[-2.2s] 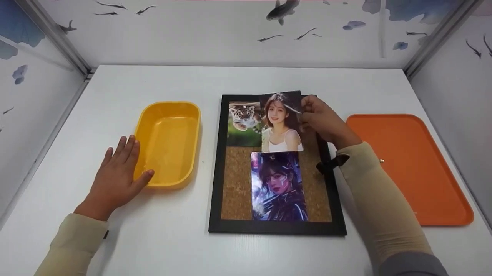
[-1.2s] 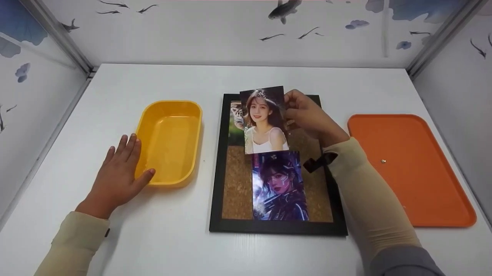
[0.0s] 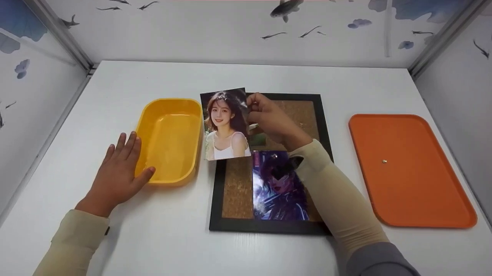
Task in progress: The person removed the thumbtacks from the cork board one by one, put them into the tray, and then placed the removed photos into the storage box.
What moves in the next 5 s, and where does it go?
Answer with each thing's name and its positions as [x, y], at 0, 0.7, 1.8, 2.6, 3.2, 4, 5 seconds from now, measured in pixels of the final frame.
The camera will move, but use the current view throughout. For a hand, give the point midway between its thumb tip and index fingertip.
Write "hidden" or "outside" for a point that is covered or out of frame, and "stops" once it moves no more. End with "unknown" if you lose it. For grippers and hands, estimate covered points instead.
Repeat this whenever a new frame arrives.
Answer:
photo of a woman in a white top: [226, 124] [199, 128] [169, 136] [156, 143] [159, 147] [169, 152] [168, 151]
right hand: [249, 113] [223, 118] [189, 126] [173, 133] [173, 136] [173, 137] [189, 145]

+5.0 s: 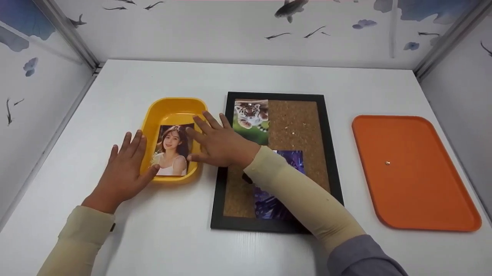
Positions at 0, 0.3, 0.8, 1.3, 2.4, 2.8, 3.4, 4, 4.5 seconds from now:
right hand: [192, 143] [211, 138] [237, 133] [247, 128] [254, 119] [257, 114] [261, 108] [258, 105] [253, 107]

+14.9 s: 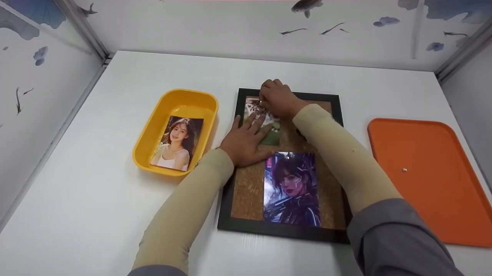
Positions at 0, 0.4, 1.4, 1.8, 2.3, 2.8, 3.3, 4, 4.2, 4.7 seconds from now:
right hand: [264, 104] [265, 104] [264, 103] [264, 104] [265, 105] [265, 103] [265, 102] [272, 105] [275, 109] [282, 118]

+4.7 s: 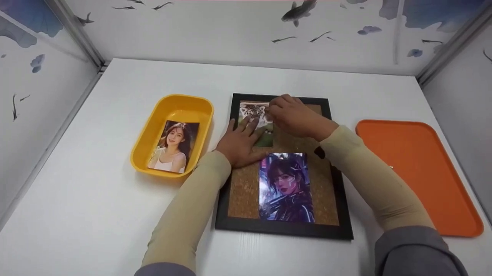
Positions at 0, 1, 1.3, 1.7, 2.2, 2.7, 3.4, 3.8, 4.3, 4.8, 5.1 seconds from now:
right hand: [275, 120] [313, 131] [325, 131] [341, 137] [367, 143] [383, 155] [383, 158] stops

